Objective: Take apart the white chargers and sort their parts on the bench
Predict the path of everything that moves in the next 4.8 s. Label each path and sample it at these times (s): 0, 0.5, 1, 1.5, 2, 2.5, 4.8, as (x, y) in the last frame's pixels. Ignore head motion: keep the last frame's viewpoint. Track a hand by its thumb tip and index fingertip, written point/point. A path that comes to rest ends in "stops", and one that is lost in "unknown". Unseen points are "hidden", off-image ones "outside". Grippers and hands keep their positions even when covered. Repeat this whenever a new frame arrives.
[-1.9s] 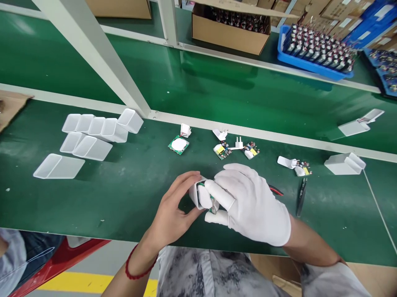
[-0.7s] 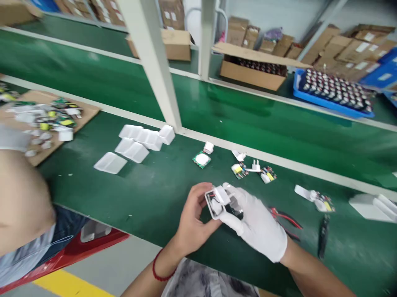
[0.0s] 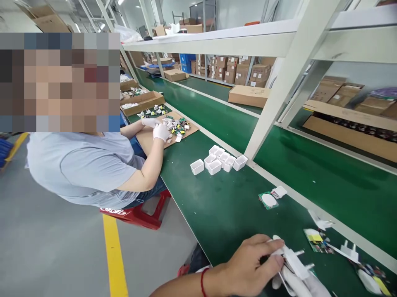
white charger casing: (277, 262) (277, 262) (274, 241) (288, 247) (294, 252) (284, 247) outside
circuit board with white plug cap: (293, 262) (284, 258) (271, 228) (285, 235) (286, 237) (283, 234) outside
left hand: (283, 261)/(289, 246) (283, 257)/(290, 256) (268, 229)/(275, 240) (273, 236)/(279, 238) (272, 235)/(276, 228) (271, 229)/(274, 227) (254, 256)/(253, 254)

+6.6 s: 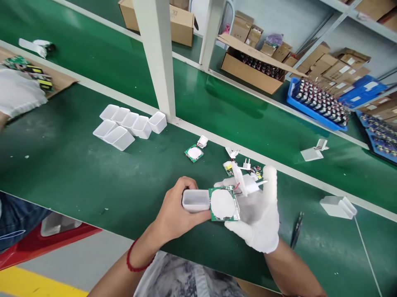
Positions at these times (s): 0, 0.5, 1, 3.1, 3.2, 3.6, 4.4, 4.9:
white charger casing: (196, 200) (199, 201) (206, 204) (206, 201) (202, 197) (200, 201) (205, 206) (203, 204)
circuit board with white plug cap: (230, 198) (228, 198) (225, 203) (213, 193) (208, 189) (201, 190) (194, 200) (197, 193)
left hand: (209, 209)/(194, 192) (207, 216)/(208, 180) (214, 213)/(212, 187) (215, 214)/(210, 185) (216, 212)/(206, 183) (215, 211)/(208, 184) (202, 199)/(206, 188) (200, 193)/(204, 185)
right hand: (230, 224)/(272, 166) (231, 223)/(274, 164) (220, 227)/(247, 169) (210, 228)/(232, 169) (210, 226)/(229, 167) (206, 206)/(204, 174) (206, 197)/(199, 176) (204, 200)/(199, 178)

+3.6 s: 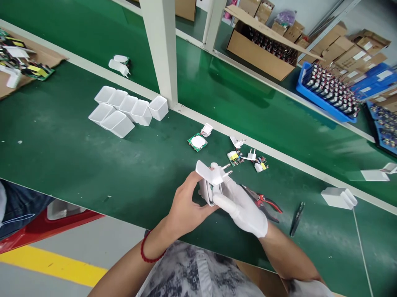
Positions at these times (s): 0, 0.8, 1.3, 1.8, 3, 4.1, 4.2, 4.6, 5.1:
white charger casing: (208, 191) (214, 196) (212, 194) (215, 197) (252, 131) (283, 122) stops
circuit board with white plug cap: (214, 180) (206, 191) (208, 183) (212, 187) (263, 117) (286, 107) stops
white charger casing: (118, 124) (118, 124) (118, 124) (118, 124) (118, 124) (106, 124) (112, 135) (136, 161) (178, 187)
circuit board with white plug cap: (120, 65) (120, 65) (120, 65) (120, 65) (120, 65) (191, 79) (196, 77) hidden (231, 182)
left hand: (220, 200)/(213, 174) (208, 189)/(211, 178) (205, 183)/(209, 175) (205, 183)/(210, 181) (182, 176)/(188, 171) (114, 135)/(116, 137) (122, 144)/(121, 147) (152, 168)/(145, 149) (183, 194)/(175, 175)
right hand: (213, 195)/(209, 164) (212, 186)/(204, 165) (210, 190)/(203, 168) (219, 180)/(202, 169) (255, 129)/(259, 121) (208, 108)/(214, 111) (214, 110)/(220, 112) (227, 145)/(232, 124) (227, 187)/(230, 157)

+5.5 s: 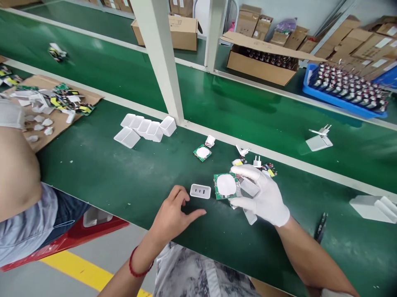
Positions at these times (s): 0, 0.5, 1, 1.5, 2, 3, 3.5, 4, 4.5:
white charger casing: (200, 191) (200, 191) (207, 190) (218, 193) (219, 193) (223, 197) (216, 193) (212, 202) (215, 200)
circuit board with white plug cap: (230, 186) (225, 185) (225, 196) (235, 194) (235, 194) (237, 198) (222, 185) (215, 189) (217, 194)
left hand: (199, 209)/(187, 203) (206, 209)/(195, 188) (204, 202)/(213, 177) (213, 204)/(223, 182) (213, 204)/(227, 183) (216, 207)/(229, 185) (220, 203)/(218, 176) (212, 197)/(222, 186) (212, 198)/(221, 182)
right hand: (228, 198)/(232, 171) (228, 197)/(229, 172) (229, 207)/(231, 185) (233, 201)/(232, 193) (235, 200)/(232, 193) (233, 200)/(230, 194) (217, 203)/(212, 182) (214, 206)/(215, 210) (218, 205)/(209, 191)

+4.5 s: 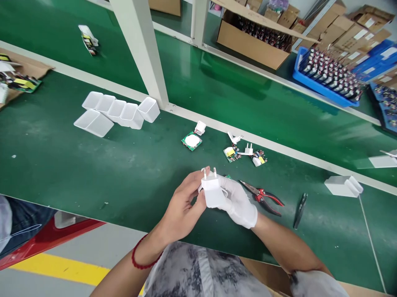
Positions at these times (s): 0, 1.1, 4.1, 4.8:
white charger casing: (210, 195) (206, 195) hidden (348, 147)
circuit board with white plug cap: (212, 189) (204, 183) hidden (367, 138)
left hand: (205, 191)/(215, 173) (199, 178)/(209, 169) unknown
right hand: (212, 200)/(201, 183) (211, 184)/(199, 173) unknown

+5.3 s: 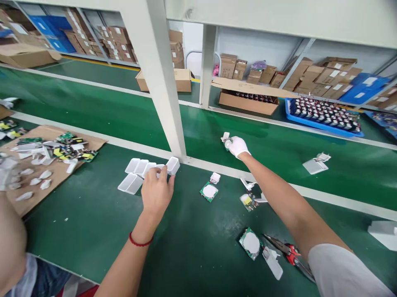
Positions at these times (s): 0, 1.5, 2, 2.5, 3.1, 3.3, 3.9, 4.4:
white charger casing: (173, 166) (238, 254) (236, 251) (235, 249) (230, 256) (237, 264) (232, 258) (234, 259)
circuit board with white plug cap: (227, 141) (262, 261) (256, 255) (250, 250) (247, 248) (244, 245) (241, 249) (240, 264)
left hand: (171, 175)/(166, 168) (250, 269)/(246, 237) (240, 261)/(242, 234) (243, 260)/(240, 231) (246, 279)/(237, 234) (231, 254)/(236, 234) (234, 260)/(233, 233) (234, 259)/(235, 234)
right hand: (223, 140)/(225, 140) (279, 270)/(250, 234) unknown

